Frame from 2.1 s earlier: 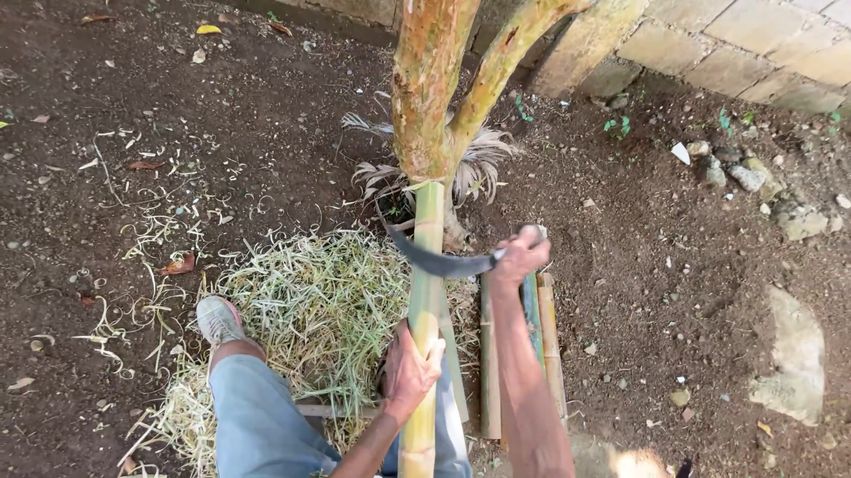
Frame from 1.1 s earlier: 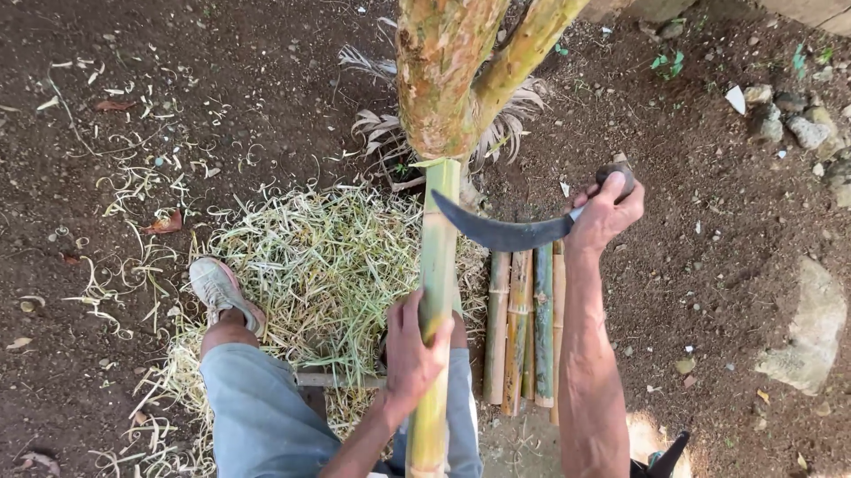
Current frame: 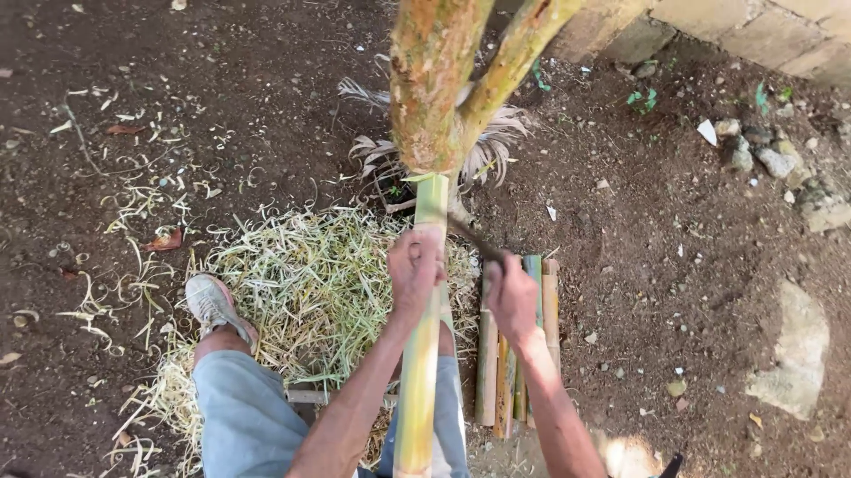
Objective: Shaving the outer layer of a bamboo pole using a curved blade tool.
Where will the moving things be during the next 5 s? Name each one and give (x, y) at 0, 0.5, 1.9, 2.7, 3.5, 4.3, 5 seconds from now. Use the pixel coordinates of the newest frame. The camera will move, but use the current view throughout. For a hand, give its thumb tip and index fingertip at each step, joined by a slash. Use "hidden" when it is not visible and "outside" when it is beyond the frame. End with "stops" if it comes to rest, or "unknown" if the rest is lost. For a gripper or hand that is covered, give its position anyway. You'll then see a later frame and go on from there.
curved sickle with dark handle: (480, 244) (503, 232) (489, 240) (505, 252) (496, 268) (442, 264) (445, 232)
long pale bamboo pole: (422, 325) (422, 329) (421, 330) (421, 329) (430, 342) (431, 329) (431, 329)
left hand: (436, 239)/(438, 241) (454, 270)/(448, 257) (427, 187)/(428, 185) (438, 212)/(441, 183) (426, 308)/(421, 292) (391, 219)/(397, 228) (387, 199)/(397, 216)
right hand: (491, 266)/(493, 254) (507, 240)/(502, 251) (485, 248)/(493, 253) (504, 279)/(506, 274) (506, 295)/(506, 281) (489, 257)/(501, 233) (523, 188)/(513, 196)

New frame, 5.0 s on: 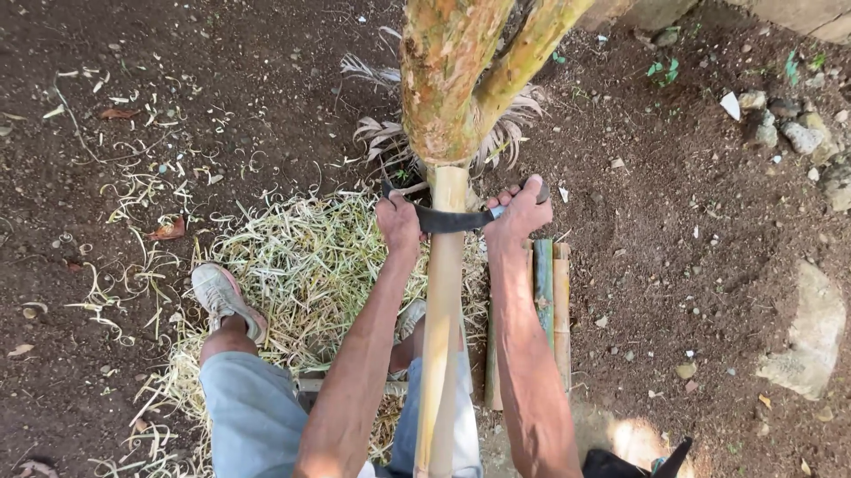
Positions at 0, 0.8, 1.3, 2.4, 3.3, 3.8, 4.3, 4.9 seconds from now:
curved sickle with dark handle: (455, 222) (444, 207) (447, 228) (449, 227) (446, 205) (448, 186) (446, 213) (445, 189)
left hand: (394, 187)/(405, 205) (385, 186)/(390, 197) (381, 195)/(392, 207) (377, 193)/(391, 206) (376, 173)/(388, 186) (379, 151)/(391, 167) (379, 175)/(389, 189) (376, 149)/(383, 166)
right hand: (538, 177)/(527, 185) (514, 152)/(507, 165) (523, 178)/(514, 187) (519, 182)/(513, 187) (517, 159)/(510, 167) (522, 143)/(513, 154) (516, 175)/(507, 183) (517, 151)/(506, 162)

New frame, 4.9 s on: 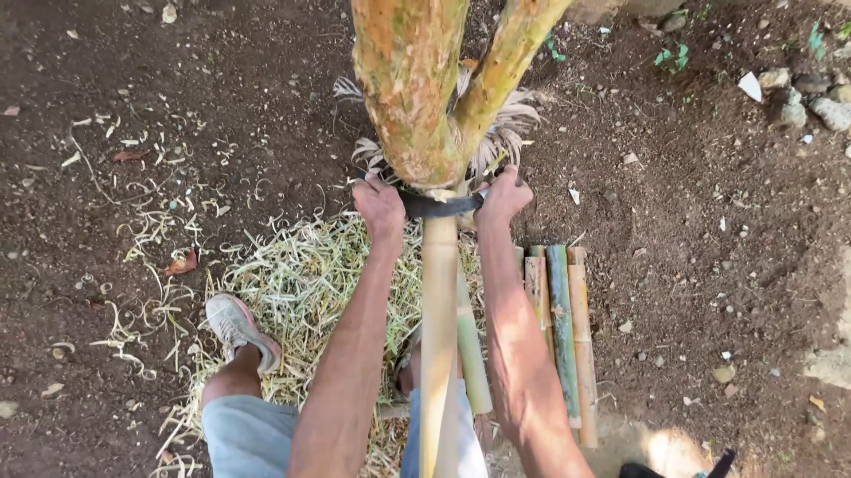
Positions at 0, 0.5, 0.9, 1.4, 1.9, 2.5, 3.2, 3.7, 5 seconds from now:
curved sickle with dark handle: (443, 208) (438, 236) (439, 225) (437, 221) (439, 220) (436, 242) (433, 260) (439, 238) (433, 231)
long pale bamboo pole: (439, 331) (439, 331) (439, 331) (439, 331) (439, 331) (439, 331) (425, 353) (431, 337) (431, 337)
left hand: (371, 174)/(380, 190) (369, 198)/(381, 212) (369, 187)/(379, 202) (370, 188)/(380, 201) (372, 184)/(381, 196) (388, 263)/(396, 273) (431, 361)/(411, 335) (373, 210)/(381, 220) (365, 207)/(376, 218)
right hand: (514, 164)/(504, 176) (510, 196)/(501, 207) (507, 183)/(498, 192) (499, 183)/(492, 191) (501, 179)/(491, 189) (507, 205)/(495, 215) (510, 219)/(502, 227) (509, 190)/(502, 200) (503, 176)/(493, 189)

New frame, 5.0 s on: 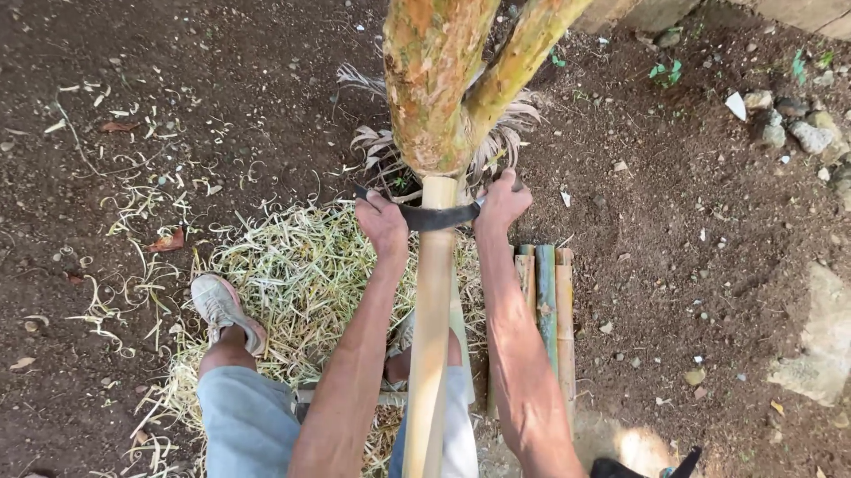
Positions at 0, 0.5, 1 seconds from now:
curved sickle with dark handle: (440, 219) (443, 201) (443, 211)
left hand: (374, 192)/(384, 205) (377, 169)/(386, 181) (377, 175)/(386, 186)
right hand: (511, 168)/(501, 180) (514, 152)/(518, 168) (510, 174)/(503, 178)

